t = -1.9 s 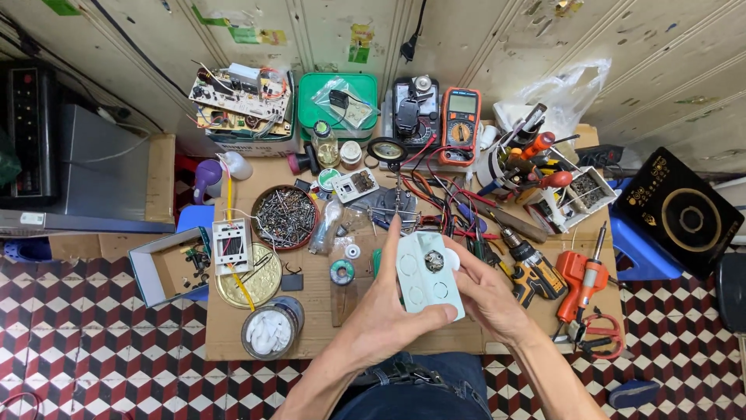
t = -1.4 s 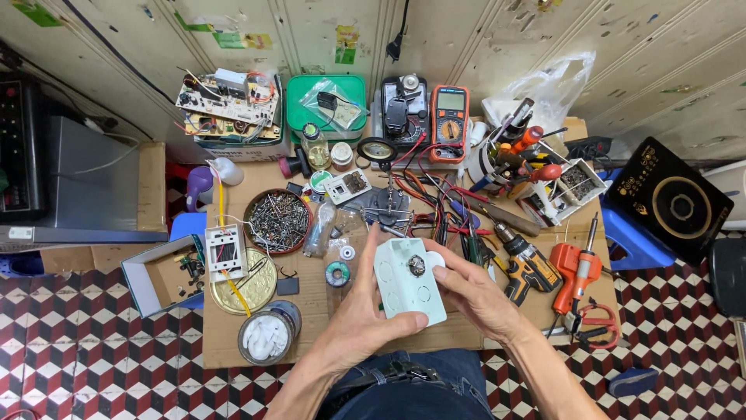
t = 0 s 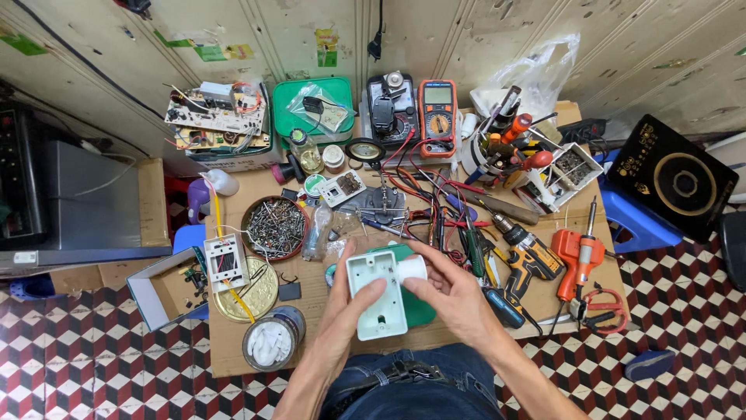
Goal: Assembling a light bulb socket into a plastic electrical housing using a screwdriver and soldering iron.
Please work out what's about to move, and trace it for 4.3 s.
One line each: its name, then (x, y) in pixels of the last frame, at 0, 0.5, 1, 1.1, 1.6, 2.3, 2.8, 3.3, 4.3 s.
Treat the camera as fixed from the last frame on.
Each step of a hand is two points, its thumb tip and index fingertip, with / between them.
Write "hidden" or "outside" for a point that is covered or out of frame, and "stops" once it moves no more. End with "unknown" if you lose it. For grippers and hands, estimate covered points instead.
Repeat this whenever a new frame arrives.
pale green plastic electrical housing box: (378, 294) (364, 299) (358, 295) (355, 295) (353, 297) (357, 301) (356, 301) (367, 293) (360, 291)
white light bulb socket: (411, 271) (378, 293) (357, 310) (347, 313) (348, 318) (331, 297) (328, 296) (357, 266) (369, 284)
left hand: (377, 281)/(351, 247) (332, 259)/(377, 253) (318, 256)/(385, 252) (317, 253)/(386, 253) (321, 254)/(389, 261) (324, 262)/(389, 256) (328, 260)/(389, 261) (329, 260)/(370, 259) (318, 261)/(365, 249)
right hand: (410, 283)/(407, 247) (373, 317)/(380, 268) (359, 344)/(373, 283) (360, 345)/(371, 288) (359, 342)/(366, 293) (363, 317)/(366, 278) (365, 315)/(365, 283) (386, 284)/(385, 258) (375, 310)/(379, 264)

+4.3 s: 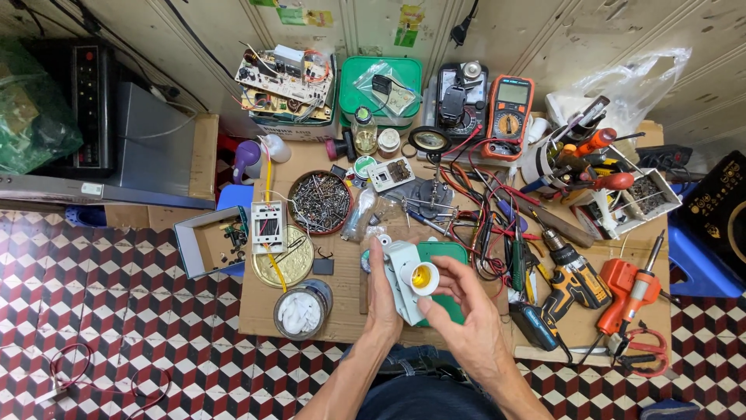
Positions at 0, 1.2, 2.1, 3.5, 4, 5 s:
pale green plastic electrical housing box: (404, 281) (405, 275) (449, 301) (442, 297) stops
white light bulb socket: (422, 276) (430, 286) (480, 286) (471, 281) (468, 279) (470, 286)
left hand: (370, 243)/(415, 241) (382, 242)/(403, 247) (468, 269)/(470, 273) (463, 268)/(455, 261) (461, 270)/(452, 263) (461, 269)/(459, 265)
right hand: (424, 304)/(434, 258) (420, 314)/(443, 268) (494, 267)/(486, 277) (482, 255)/(475, 266) (483, 253)/(475, 267) (486, 262)/(477, 275)

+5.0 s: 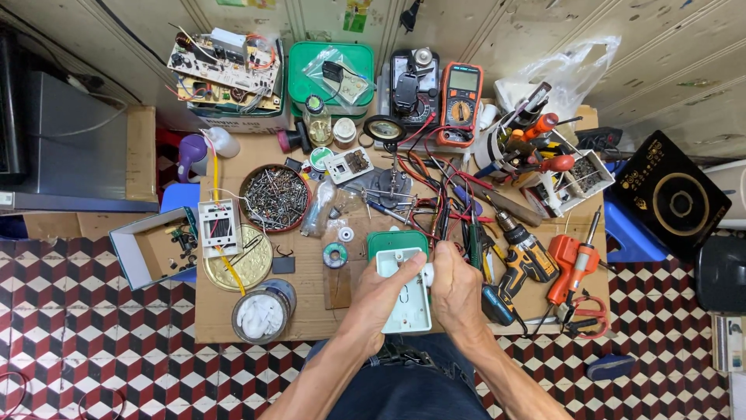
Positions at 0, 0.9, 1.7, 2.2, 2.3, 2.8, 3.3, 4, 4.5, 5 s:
white light bulb socket: (430, 274) (432, 283) (424, 274) (440, 285) (440, 287) (433, 281) (432, 275) (438, 278) (433, 273) (440, 273)
left hand: (420, 258)/(418, 254) (418, 263)/(425, 271) (411, 254)/(412, 251) (426, 266)/(418, 259) (427, 268)/(417, 260) (422, 267)/(407, 255) (418, 256)/(418, 251) (425, 262)/(417, 259) (425, 265)/(405, 248) (427, 254)/(423, 252)
right hand: (444, 249)/(436, 263) (440, 263)/(442, 273) (439, 248)/(436, 265) (441, 269)/(448, 263) (446, 269)/(449, 267) (451, 258)/(439, 270) (446, 250)/(439, 257) (454, 253)/(443, 264) (444, 237)/(434, 265) (451, 251)/(445, 263)

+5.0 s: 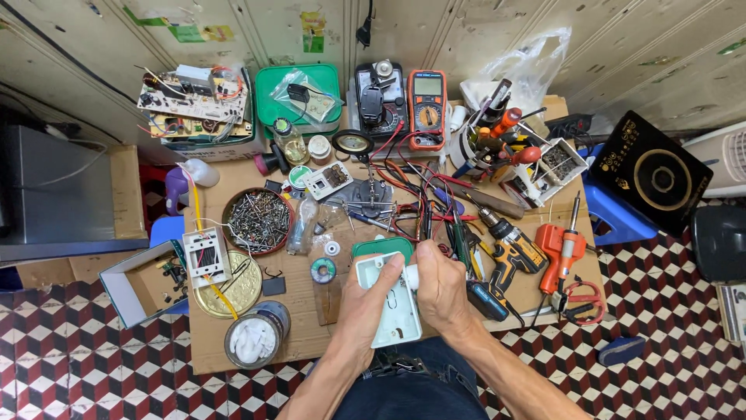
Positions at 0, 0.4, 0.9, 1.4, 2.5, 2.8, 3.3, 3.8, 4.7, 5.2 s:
pale green plastic electrical housing box: (388, 300) (382, 297) (387, 297) (386, 292) (382, 297) (389, 296) (388, 295) (389, 294) (405, 290) (392, 295)
left hand: (397, 260)/(395, 257) (391, 260)/(379, 252) (388, 257)/(399, 261) (396, 257)/(378, 248) (395, 265)/(376, 253) (392, 255)/(402, 261) (393, 255)/(397, 257) (397, 257)/(387, 254) (375, 249)/(388, 251) (422, 303)/(370, 247)
right hand: (420, 253)/(418, 266) (416, 239)/(411, 259) (416, 249)/(415, 261) (421, 237)/(414, 254) (414, 250)/(410, 249) (412, 253)/(416, 263) (418, 245)/(415, 256) (420, 241)/(418, 259) (422, 246)/(411, 262) (419, 251)/(417, 262)

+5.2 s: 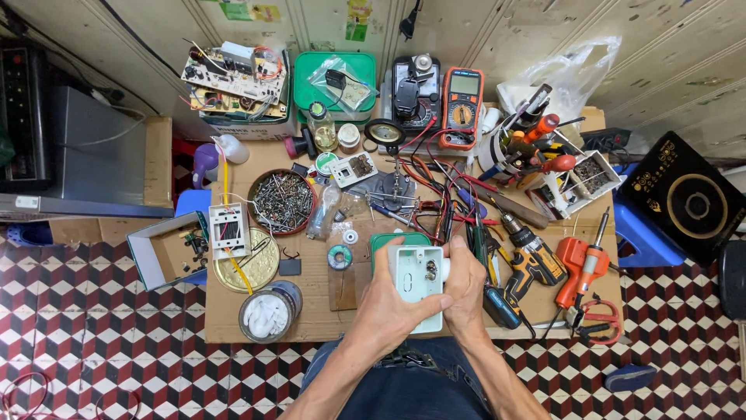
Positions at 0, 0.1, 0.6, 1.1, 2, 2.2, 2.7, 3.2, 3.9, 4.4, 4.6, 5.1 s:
pale green plastic electrical housing box: (417, 288) (417, 289) (417, 291) (416, 291) (423, 272) (432, 271) (466, 275) (462, 277) (474, 304) (466, 300) (463, 301) (456, 296)
white light bulb socket: (444, 270) (443, 270) (443, 272) (442, 272) (450, 266) (462, 262) (494, 260) (472, 256) (458, 285) (424, 290) (420, 287) (420, 278)
left hand: (448, 300)/(399, 238) (446, 302)/(398, 240) (441, 300)/(395, 241) (439, 301)/(394, 241) (450, 293)/(425, 264) (458, 283)/(443, 261) (499, 287)/(480, 263) (452, 278)/(448, 259) (446, 306)/(448, 280) (430, 308)/(448, 282) (430, 303)/(436, 278) (423, 300)/(429, 279)
right hand: (448, 249)/(444, 259) (455, 244)/(441, 259) (452, 243)/(432, 266) (452, 244)/(433, 269) (464, 240)/(442, 253) (478, 235)/(455, 252) (516, 234)/(486, 244) (540, 240)/(495, 250) (494, 323)/(482, 278) (489, 309)/(461, 254) (480, 314)/(464, 252) (474, 305)/(462, 250)

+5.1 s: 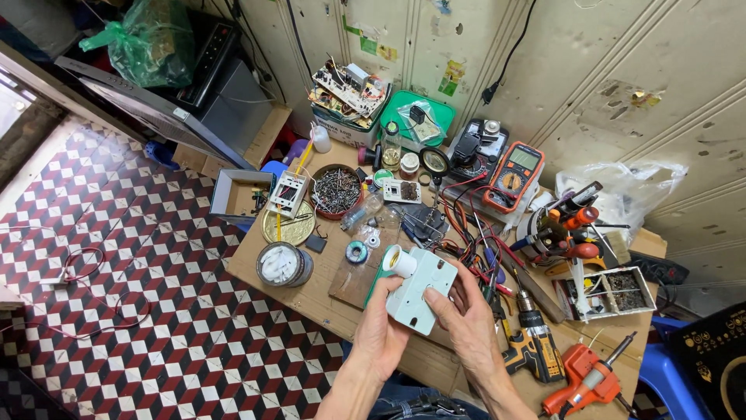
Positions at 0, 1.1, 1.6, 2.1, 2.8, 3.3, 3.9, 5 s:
pale green plastic electrical housing box: (421, 291) (407, 286) (410, 286) (425, 283) (425, 299) (423, 299) (419, 296) (432, 318)
white light bulb socket: (400, 261) (440, 289) (444, 291) (456, 295) (444, 329) (433, 330) (441, 326) (461, 316)
left hand: (394, 278)/(409, 273) (425, 303)/(391, 254) (429, 305)/(394, 260) (423, 304)/(383, 255) (428, 326)/(403, 295) (418, 321)/(397, 287) (410, 316)/(400, 283) (438, 324)/(435, 311)
right hand: (429, 295)/(444, 259) (431, 300)/(437, 278) (440, 304)/(446, 281) (450, 305)/(449, 288) (453, 309)/(451, 293) (444, 312)/(441, 303) (445, 321)/(443, 287) (463, 308)/(452, 301)

